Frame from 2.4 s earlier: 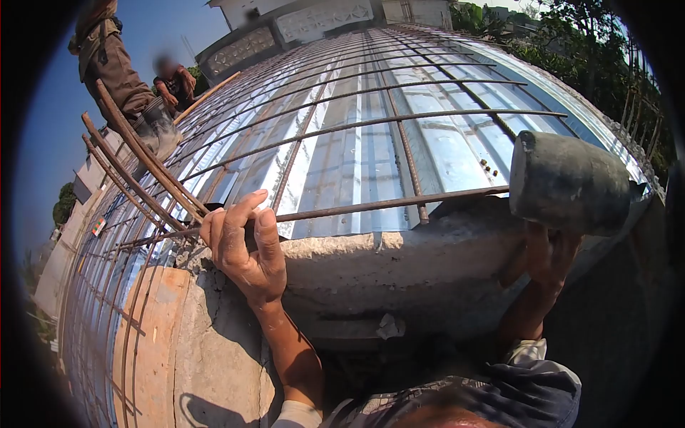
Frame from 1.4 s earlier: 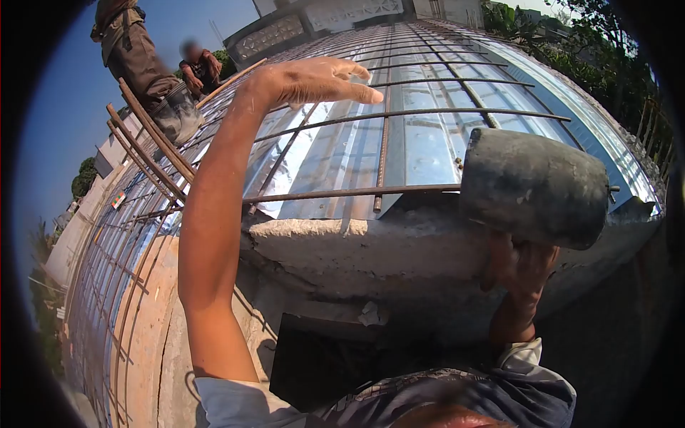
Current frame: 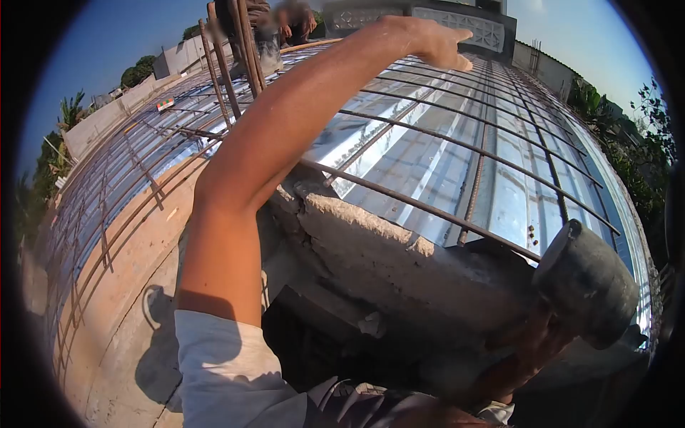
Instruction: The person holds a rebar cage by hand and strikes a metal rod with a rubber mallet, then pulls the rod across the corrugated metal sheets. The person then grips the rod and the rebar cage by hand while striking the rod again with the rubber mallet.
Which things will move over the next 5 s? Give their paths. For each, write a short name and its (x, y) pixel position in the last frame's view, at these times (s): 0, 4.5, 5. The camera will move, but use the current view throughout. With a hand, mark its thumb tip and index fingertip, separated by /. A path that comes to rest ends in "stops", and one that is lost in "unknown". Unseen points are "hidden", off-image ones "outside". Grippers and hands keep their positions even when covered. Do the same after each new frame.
left hand: (486, 82)/(474, 47) (366, 179)/(353, 176) (369, 180)/(354, 176)

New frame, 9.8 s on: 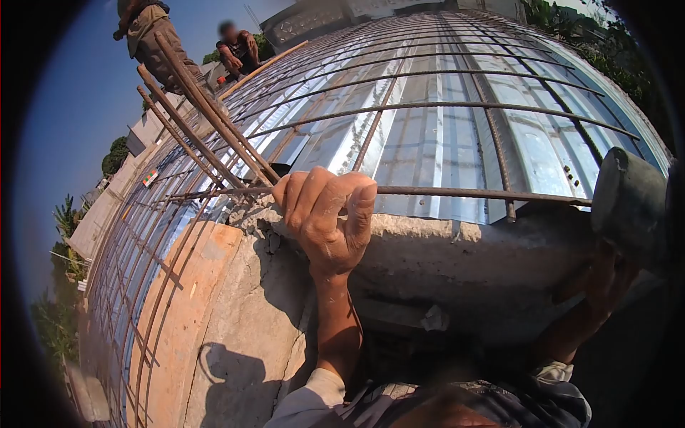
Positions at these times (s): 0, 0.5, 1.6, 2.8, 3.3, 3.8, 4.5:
right hand: (606, 237)/(615, 225) (607, 233)/(615, 221) (605, 236)/(624, 221) (596, 231)/(608, 215) (598, 234)/(611, 217) (613, 234)/(622, 219) (606, 231)/(623, 210)

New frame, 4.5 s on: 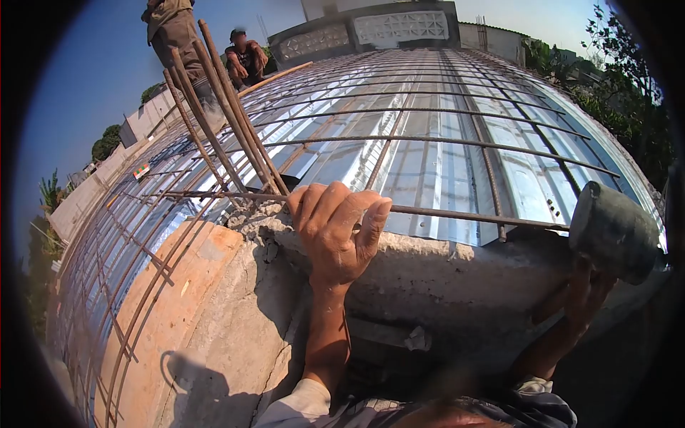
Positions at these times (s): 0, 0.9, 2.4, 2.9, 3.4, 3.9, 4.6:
right hand: (583, 256)/(599, 237) (588, 254)/(599, 238) (586, 261)/(594, 248) stops

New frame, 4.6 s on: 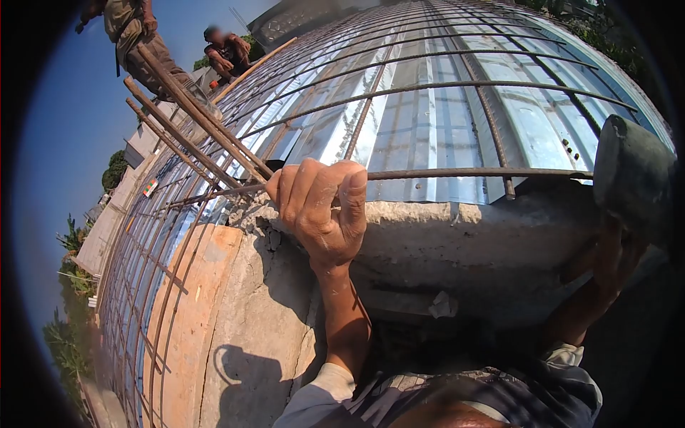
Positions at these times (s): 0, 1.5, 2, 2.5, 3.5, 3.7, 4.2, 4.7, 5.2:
black rubber mallet: (634, 179) (645, 181) (643, 171) (642, 179) (638, 179) (637, 178) (624, 155) (628, 164) (631, 197)
left hand: (364, 168)/(356, 172) (371, 168)/(355, 170) (367, 171)/(350, 173) (361, 167)/(350, 172) (364, 169)/(352, 171) (368, 169)/(355, 171) (360, 175)/(343, 177) (359, 167)/(343, 178) (352, 150)/(336, 171)
right hand: (613, 205)/(623, 193) (620, 206)/(630, 191) (619, 201)/(625, 184) (620, 206)/(630, 188) (614, 208)/(622, 194) (618, 210)/(625, 196) (606, 201)/(607, 174) (617, 216)/(611, 175) (615, 288)/(614, 226)

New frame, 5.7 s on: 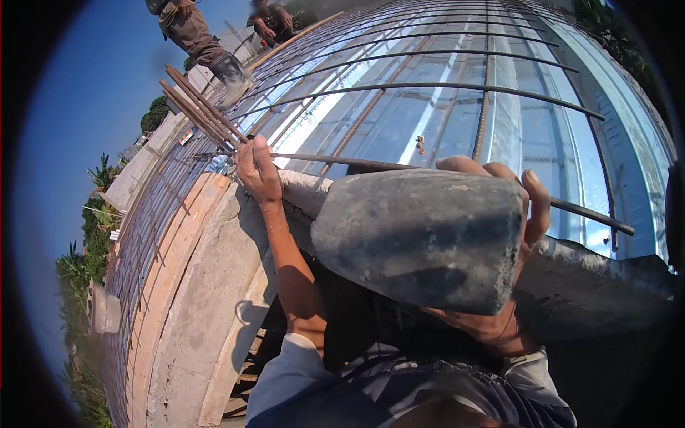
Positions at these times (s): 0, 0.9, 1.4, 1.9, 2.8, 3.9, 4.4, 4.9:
black rubber mallet: (420, 240) (463, 216) (462, 222) (469, 233) (434, 250) (419, 258) stops
left hand: (257, 140)/(267, 153) (262, 138)/(265, 157) (261, 139)/(264, 158) (244, 128)/(235, 94) (360, 38)/(344, 16) (380, 7)/outside (413, 38)/(400, 25) (439, 51)/(426, 30)
right hand: (408, 214)/(458, 173) (429, 212)/(465, 181) (426, 206)/(455, 181) (431, 191)/(451, 169) (418, 196)/(448, 175) (439, 207)/(453, 194) (422, 195)/(445, 171) (425, 214)/(447, 179)

